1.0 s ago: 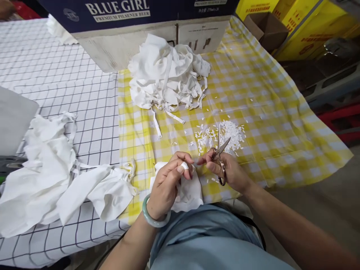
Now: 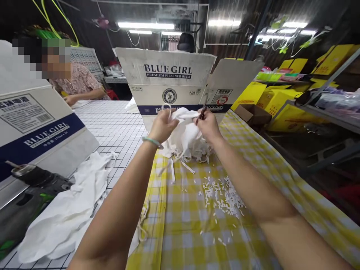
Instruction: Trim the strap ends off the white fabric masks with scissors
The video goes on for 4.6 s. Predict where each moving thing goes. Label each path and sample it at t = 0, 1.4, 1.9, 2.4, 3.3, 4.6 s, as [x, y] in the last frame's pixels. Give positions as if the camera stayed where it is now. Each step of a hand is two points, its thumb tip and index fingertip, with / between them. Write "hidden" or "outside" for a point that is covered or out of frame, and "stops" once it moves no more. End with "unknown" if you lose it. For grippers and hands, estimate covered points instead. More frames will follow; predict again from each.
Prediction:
metal scissors with copper handles: [203, 111] [172, 209] [177, 194] [197, 223] [204, 230] [205, 206]
white fabric mask: [138, 229] [107, 239] [153, 211] [155, 222] [164, 219] [160, 219]
left hand: [174, 124]/[175, 116] [139, 232]/[149, 234] [162, 216]/[171, 223] [184, 209]/[191, 223] [193, 215]/[198, 227] [183, 233]/[184, 259]
right hand: [195, 121]/[199, 117] [149, 235]/[160, 225] [162, 209]/[173, 200] [190, 240]/[199, 223] [194, 244]/[213, 239] [192, 213]/[200, 205]

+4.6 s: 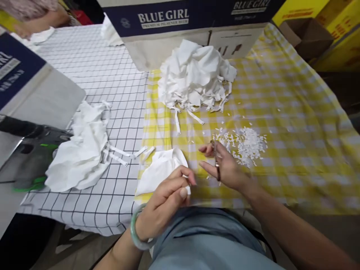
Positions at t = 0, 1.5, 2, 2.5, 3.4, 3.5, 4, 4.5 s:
metal scissors with copper handles: [216, 157] [165, 162] [166, 153] [191, 151] [150, 178] [151, 164] [184, 157] [172, 167]
white fabric mask: [160, 170] [124, 187] [110, 190] [95, 194] [132, 176] [133, 174] [143, 170] [139, 167]
left hand: [188, 186]/[189, 206] [23, 184]/[51, 208] unknown
right hand: [200, 163]/[209, 156] [161, 173]/[156, 161] [141, 164]/[151, 151] [175, 172]/[185, 160] [162, 177]/[153, 179] [155, 170]/[147, 169] [161, 165]/[171, 158] [154, 181]/[167, 170]

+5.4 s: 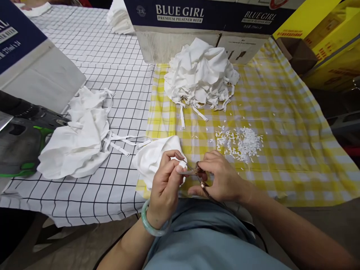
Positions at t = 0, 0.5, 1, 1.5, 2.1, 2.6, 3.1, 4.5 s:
metal scissors with copper handles: [197, 173] [198, 173] [202, 172] [237, 172] [164, 166] [229, 36] [82, 114] [196, 148]
white fabric mask: [155, 157] [156, 157] [159, 156] [177, 158] [169, 164] [197, 66] hidden hidden
left hand: [179, 164]/[185, 180] [183, 167]/[192, 178] [189, 165]/[196, 176] [228, 161]/[231, 176] [167, 164]/[169, 162] [172, 99]/[165, 82] [75, 151]/[70, 144] [174, 160]/[177, 157]
right hand: [186, 196]/[206, 181] [187, 192]/[206, 182] [193, 185]/[212, 181] [226, 171]/[238, 181] [173, 170]/[170, 165] [208, 44]/[226, 34] [72, 114]/[76, 110] [187, 152]/[189, 144]

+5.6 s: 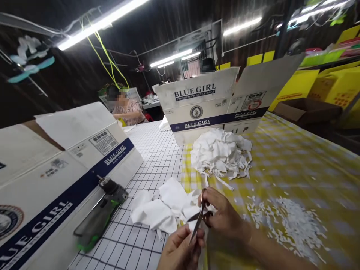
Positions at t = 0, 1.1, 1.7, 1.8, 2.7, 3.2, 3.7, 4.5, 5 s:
metal scissors with copper handles: [201, 214] [255, 232] [258, 253] [259, 254] [266, 255] outside [287, 245] [229, 217] [216, 195]
white fabric mask: [194, 214] [219, 230] [212, 218] [212, 217] [214, 217] [224, 223] [234, 244] [224, 247] [222, 235]
left hand: [199, 234]/[203, 237] [218, 214]/[227, 225] [238, 233]/[248, 254] [238, 234]/[247, 256] [249, 237]/[260, 251] [280, 238]/[291, 259] [213, 218]/[220, 217] [216, 212]/[217, 216] [213, 229]/[217, 243]
right hand: [212, 218]/[206, 213] [239, 250]/[242, 237] outside outside [255, 267]/outside outside [261, 254]/[268, 252] [220, 222]/[225, 215] [205, 210]/[209, 208]

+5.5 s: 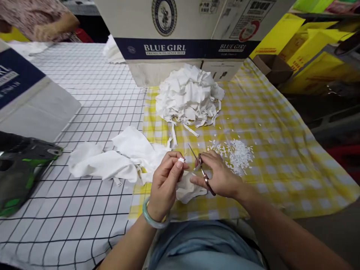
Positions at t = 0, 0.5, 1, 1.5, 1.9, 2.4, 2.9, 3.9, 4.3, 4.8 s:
metal scissors with copper handles: [201, 167] [207, 179] [207, 179] [220, 178] [241, 177] [185, 173] [211, 69] [185, 154] [178, 164] [211, 183]
white fabric mask: [183, 180] [167, 164] [168, 163] [175, 165] [178, 165] [182, 182] [189, 83] hidden hidden hidden
white fabric mask: [133, 145] [133, 145] [133, 145] [133, 145] [133, 145] [133, 145] [133, 145] [150, 158] [144, 156] [158, 160]
left hand: [181, 162]/[189, 169] [196, 172]/[202, 182] [199, 175]/[207, 180] [214, 172]/[222, 179] [218, 170]/[222, 182] [177, 175]/[191, 165] [141, 106]/[141, 94] [157, 184]/[164, 187] [176, 182]/[184, 189] [199, 172]/[206, 184]
right hand: [188, 179]/[197, 170] [198, 193]/[217, 186] [200, 189]/[217, 187] [211, 184]/[228, 190] [225, 179]/[233, 175] [188, 173]/[186, 167] [194, 82]/[206, 67] [170, 167]/[179, 157] [165, 180]/[169, 174] [203, 197]/[214, 185]

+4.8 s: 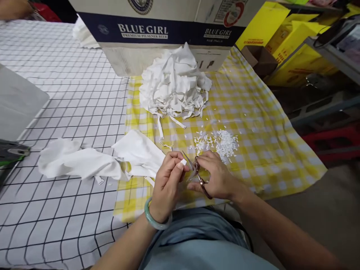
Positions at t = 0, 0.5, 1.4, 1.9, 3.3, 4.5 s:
metal scissors with copper handles: [196, 172] [201, 172] [210, 173] [230, 169] [182, 164] hidden
white fabric mask: [141, 153] [147, 152] [157, 153] [159, 156] [120, 169] [138, 83]
white fabric mask: [79, 161] [79, 161] [79, 161] [79, 161] [79, 161] [96, 171]
left hand: [182, 162]/[189, 173] [190, 164]/[194, 177] [204, 163]/[210, 172] [208, 165]/[209, 178] [152, 179]/[162, 178] [22, 235]/[27, 228]
right hand: [187, 186]/[198, 174] [191, 186]/[207, 179] [201, 177]/[216, 182] [213, 174]/[219, 163] [164, 182]/[173, 173] unknown

